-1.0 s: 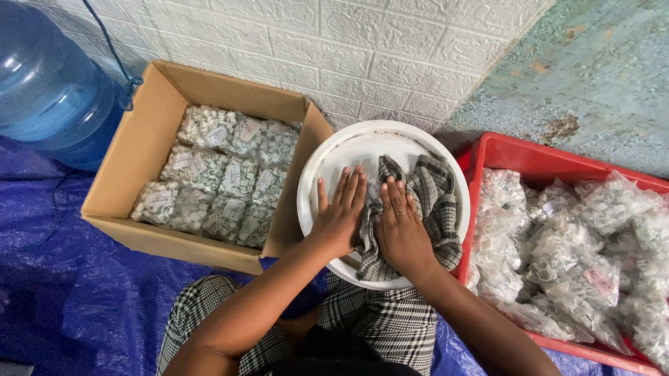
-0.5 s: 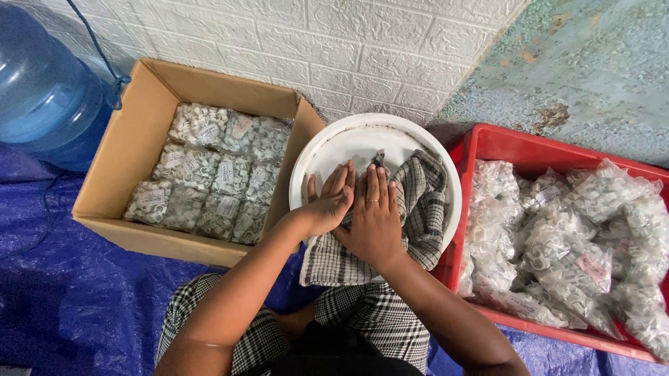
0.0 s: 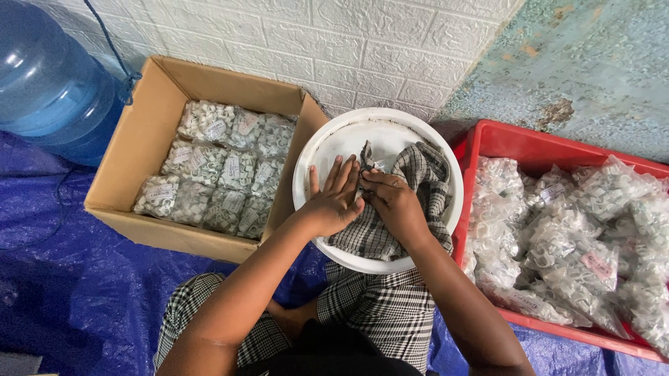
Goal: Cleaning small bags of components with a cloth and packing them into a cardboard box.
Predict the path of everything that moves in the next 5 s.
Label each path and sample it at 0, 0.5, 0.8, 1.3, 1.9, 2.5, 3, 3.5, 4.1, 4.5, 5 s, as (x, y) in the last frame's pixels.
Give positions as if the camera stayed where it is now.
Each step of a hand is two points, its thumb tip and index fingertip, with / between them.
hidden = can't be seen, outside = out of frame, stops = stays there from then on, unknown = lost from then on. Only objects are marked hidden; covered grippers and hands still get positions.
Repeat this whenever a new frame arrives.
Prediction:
grey plaid cloth: (406, 205) (414, 195) (413, 201) (415, 194) (415, 187) (413, 193) (413, 192) (412, 195) (426, 193) (410, 183) (423, 183)
left hand: (366, 198)/(359, 164) (379, 221)/(361, 171) (380, 228)/(358, 168) (377, 231)/(358, 168) (382, 233)/(362, 169) (383, 233)/(365, 170) (383, 235)/(367, 170) (382, 234)/(364, 171) (369, 225)/(357, 172) stops
right hand: (369, 192)/(362, 180) (380, 180)/(381, 159) (365, 194)/(362, 169) (375, 182)/(374, 161) (381, 165)/(381, 149) (372, 189)/(370, 165) (386, 178)/(384, 161) (388, 188)/(374, 164) (417, 188)/(392, 163) (371, 187)/(346, 168) (397, 176)/(376, 150)

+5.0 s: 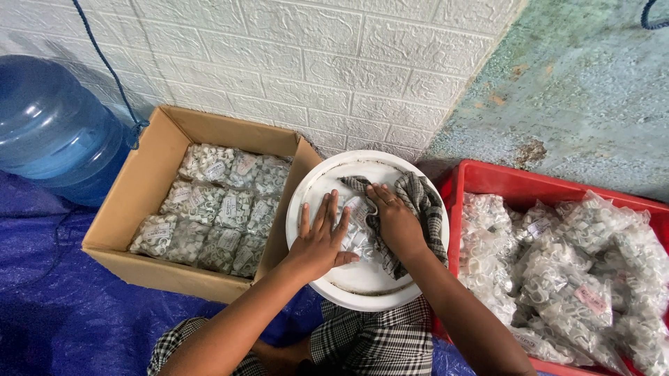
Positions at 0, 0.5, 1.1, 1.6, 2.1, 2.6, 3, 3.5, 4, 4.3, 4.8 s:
grey plaid cloth: (410, 219) (412, 217) (409, 222) (421, 222) (418, 219) (418, 219) (418, 219) (415, 206) (402, 204) (399, 212) (405, 212)
small clear bag of white components: (354, 228) (356, 226) (354, 230) (360, 227) (356, 232) (363, 196) (352, 227) (355, 228) (348, 229) hidden hidden
left hand: (360, 257)/(350, 208) (358, 255)/(345, 204) (362, 257)/(345, 206) (362, 255)/(347, 205) (354, 239)/(349, 200) (359, 185)/(353, 190) (357, 265)/(348, 234) (358, 248)/(349, 205) (354, 250)/(344, 201) (352, 255)/(350, 201) (362, 257)/(352, 202)
right hand: (386, 213)/(365, 189) (390, 219)/(368, 187) (384, 216)/(365, 188) (366, 232)/(372, 197) (355, 243)/(363, 197) (367, 202)/(370, 182) (366, 255)/(353, 234) (392, 228)/(387, 218) (349, 207)/(352, 182) (349, 226)/(350, 202) (356, 222)/(357, 196)

